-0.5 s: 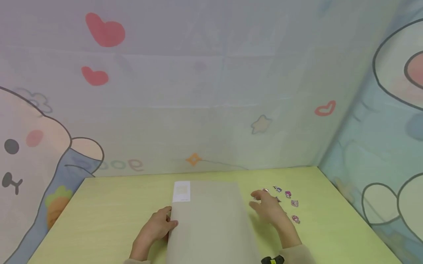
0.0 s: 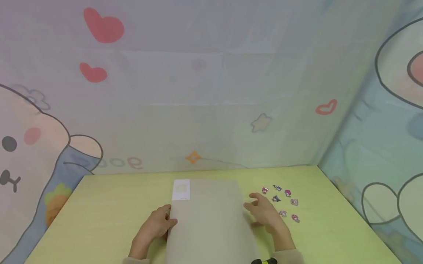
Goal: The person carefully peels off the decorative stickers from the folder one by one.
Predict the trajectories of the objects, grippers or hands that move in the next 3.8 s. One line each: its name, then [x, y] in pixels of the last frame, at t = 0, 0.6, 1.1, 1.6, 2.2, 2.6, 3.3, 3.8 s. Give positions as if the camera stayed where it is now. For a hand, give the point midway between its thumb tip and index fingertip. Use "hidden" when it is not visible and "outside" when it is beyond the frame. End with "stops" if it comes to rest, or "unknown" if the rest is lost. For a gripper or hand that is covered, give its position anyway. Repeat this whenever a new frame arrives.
translucent white folder: [210, 222] [211, 221] [212, 219] [214, 219] [206, 213] [203, 207] [203, 202] [200, 203]
left hand: [182, 207] [183, 207] [183, 210] [202, 203] [225, 202] [211, 204] [201, 181] [189, 186]
right hand: [250, 194] [249, 201] [246, 197] [239, 187] [227, 175] [217, 169] [239, 177] [237, 188]

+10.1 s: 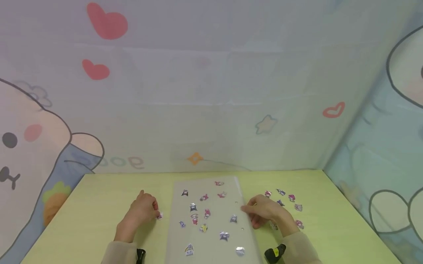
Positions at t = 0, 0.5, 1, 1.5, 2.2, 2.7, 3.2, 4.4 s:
purple cartoon sticker: [233, 219] [233, 219] [233, 219] [233, 219] [233, 219] [233, 219] [234, 220] [219, 216]
left hand: [167, 207] [165, 207] [164, 202] [183, 203] [227, 205] [237, 208] [239, 210] [223, 208]

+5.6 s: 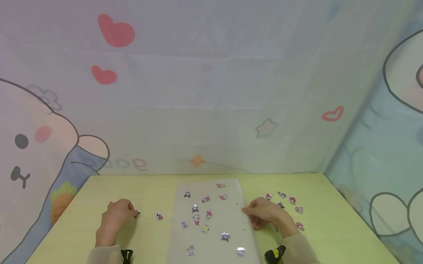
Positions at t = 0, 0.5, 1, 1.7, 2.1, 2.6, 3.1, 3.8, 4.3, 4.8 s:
black and white cartoon sticker: [195, 208] [195, 208] [195, 208] [195, 208] [195, 208] [195, 208] [196, 210] [196, 210] [196, 208] [169, 202]
left hand: [147, 206] [140, 210] [140, 208] [173, 198] [194, 198] [200, 199] [203, 202] [202, 203] [201, 199] [177, 195]

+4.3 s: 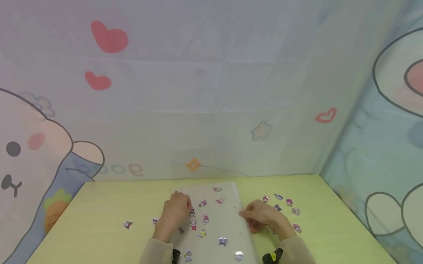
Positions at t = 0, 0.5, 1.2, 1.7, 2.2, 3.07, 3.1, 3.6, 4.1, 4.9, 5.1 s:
black and white cartoon sticker: [192, 212] [165, 207] [139, 211] stops
left hand: [198, 202] [174, 199] [150, 203] [150, 204] [147, 203] [174, 204] [176, 205] [196, 214] [199, 217] stops

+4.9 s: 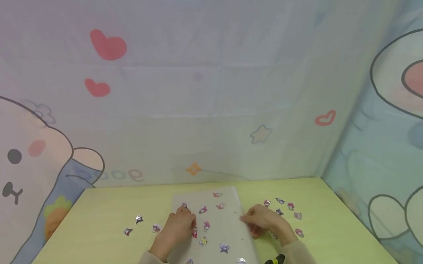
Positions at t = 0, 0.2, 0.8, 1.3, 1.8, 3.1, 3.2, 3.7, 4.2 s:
pink and white cartoon sticker: [194, 232] [195, 232] [194, 229] [178, 218] [158, 210] [152, 215] stops
left hand: [201, 223] [201, 222] [200, 219] [186, 209] [167, 203] [161, 204] [161, 204] [166, 201] [200, 212]

